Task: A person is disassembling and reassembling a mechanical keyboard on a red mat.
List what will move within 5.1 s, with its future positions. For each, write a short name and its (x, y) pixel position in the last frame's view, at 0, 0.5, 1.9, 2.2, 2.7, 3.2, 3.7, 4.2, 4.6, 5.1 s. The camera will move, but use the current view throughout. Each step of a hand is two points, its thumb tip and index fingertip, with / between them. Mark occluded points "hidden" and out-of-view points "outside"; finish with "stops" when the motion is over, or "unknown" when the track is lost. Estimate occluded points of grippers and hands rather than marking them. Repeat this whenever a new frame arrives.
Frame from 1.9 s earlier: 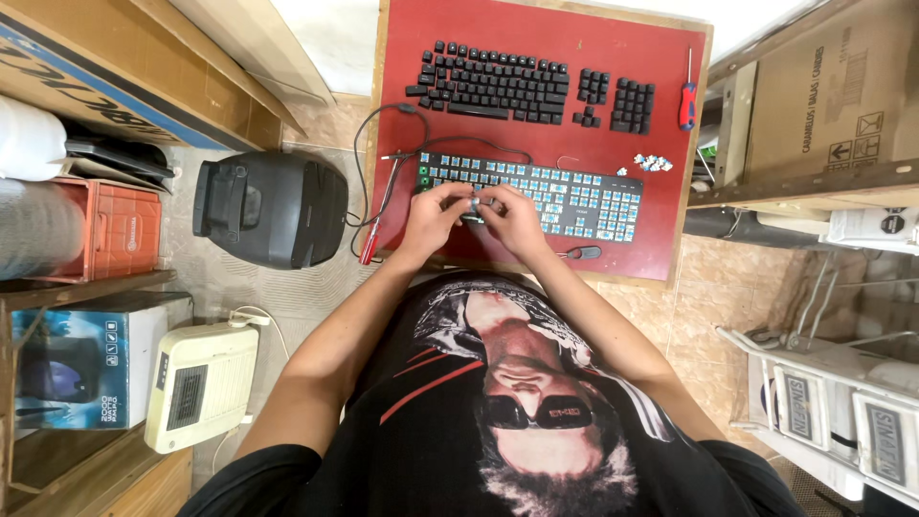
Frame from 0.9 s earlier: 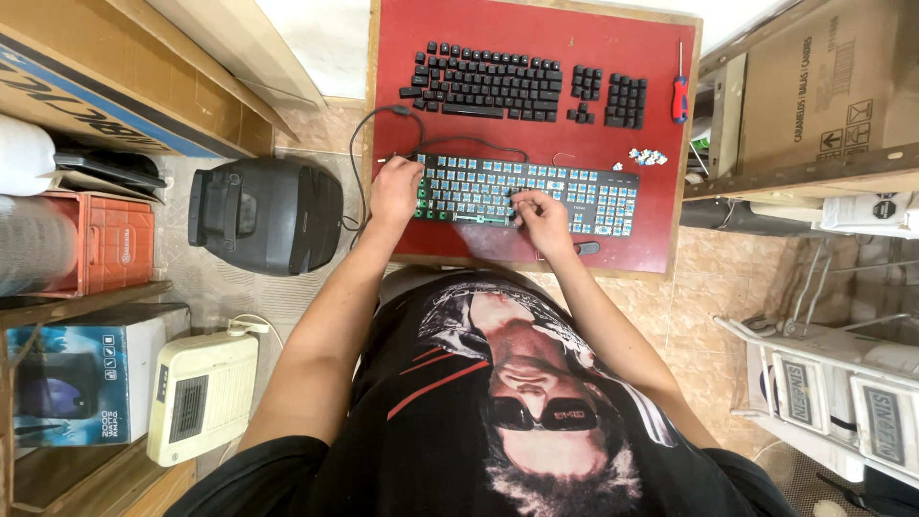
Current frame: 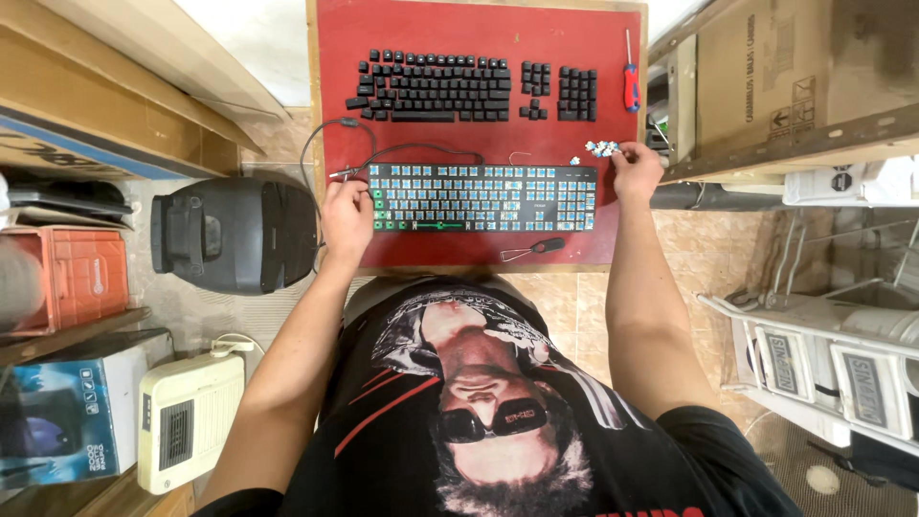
blue and white key switch: (616, 149) (509, 176) (380, 195) (378, 195) hidden hidden hidden hidden hidden hidden
blue and white key switch: hidden hidden hidden hidden hidden (581, 152) (430, 204) (414, 221) (414, 222) (386, 217)
left hand: (363, 194)/(365, 189) (410, 215)/(413, 200) (377, 198)/(380, 190) (369, 199)/(371, 191) (379, 195)/(366, 192) (359, 192)/(358, 194) (393, 218)/(392, 201) (417, 231)/(413, 217) (409, 228)/(412, 216) (388, 217)/(387, 209)
right hand: (612, 152)/(620, 143) (509, 176)/(511, 169) (478, 207)/(469, 200) (502, 201)/(492, 195) (570, 187)/(565, 182) (567, 157)/(575, 162) (434, 210)/(427, 196) (418, 215)/(416, 214) (418, 220)/(416, 224) (433, 222)/(428, 224)

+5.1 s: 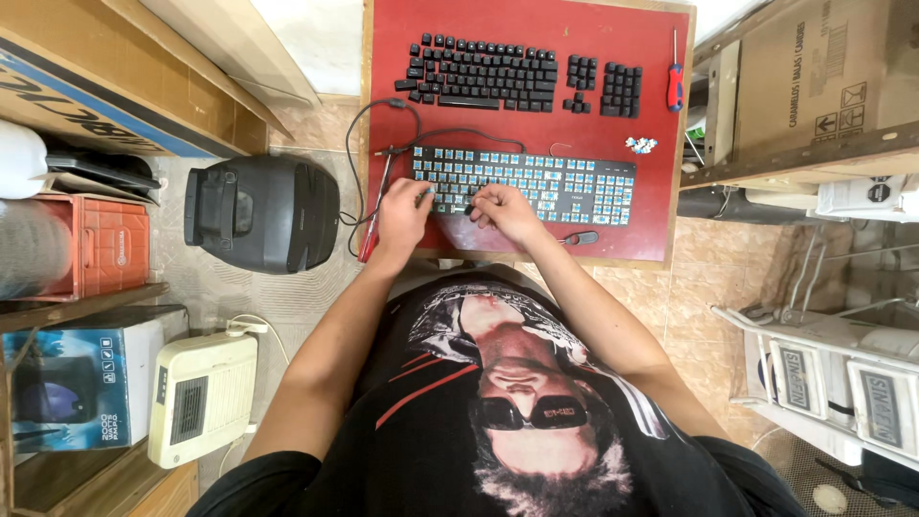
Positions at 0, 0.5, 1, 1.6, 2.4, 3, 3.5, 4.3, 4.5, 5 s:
blue and white key switch: (429, 192) (425, 185) (414, 182) hidden hidden hidden hidden hidden hidden hidden
blue and white key switch: hidden hidden hidden hidden (627, 156) (632, 138) (432, 187) (426, 193) hidden hidden
left hand: (430, 193)/(430, 185) (418, 188)/(417, 193) (408, 179)/(409, 174) (417, 180)/(408, 181) (389, 189)/(391, 194) (406, 178)/(411, 183) (407, 196)/(407, 190) (405, 201)/(400, 191) (415, 188)/(403, 188) (417, 184)/(409, 182)
right hand: (476, 200)/(470, 202) (503, 204)/(496, 205) (545, 184)/(538, 185) (647, 150)/(657, 131) (631, 152)/(634, 147) (628, 145)/(632, 144) (433, 192)/(430, 181) (426, 197)/(424, 186) (463, 196)/(456, 193) (593, 182)/(590, 172)

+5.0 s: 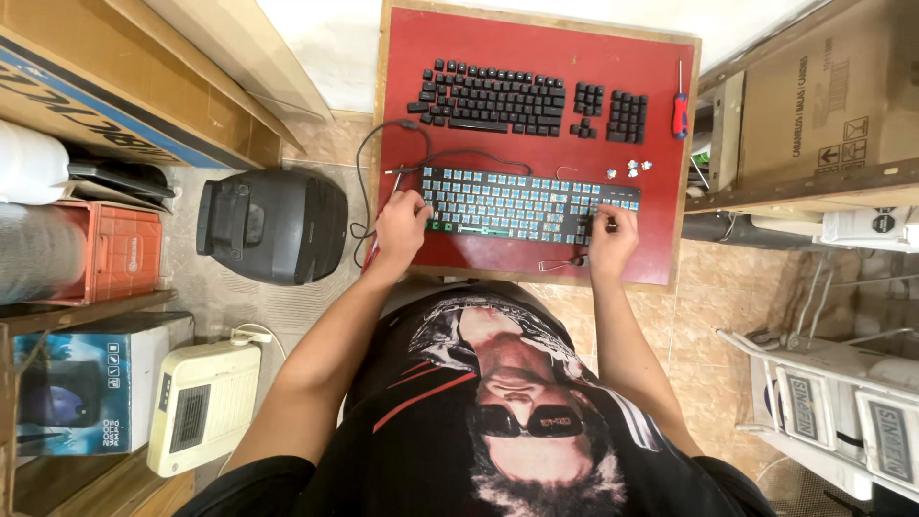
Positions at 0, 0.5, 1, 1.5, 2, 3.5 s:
blue and white key switch: (612, 174) (612, 174) (618, 175) (620, 171) (543, 211) (439, 233)
left hand: (429, 211)/(421, 208) (437, 215)/(438, 212) (443, 219)/(441, 218) (445, 217)/(441, 216) (440, 224)/(440, 216) (434, 238)/(437, 229)
right hand: (604, 212)/(600, 203) (617, 208)/(616, 200) (616, 177)/(623, 168) (619, 173)/(622, 169) (539, 221)/(540, 211) (441, 240)/(438, 232)

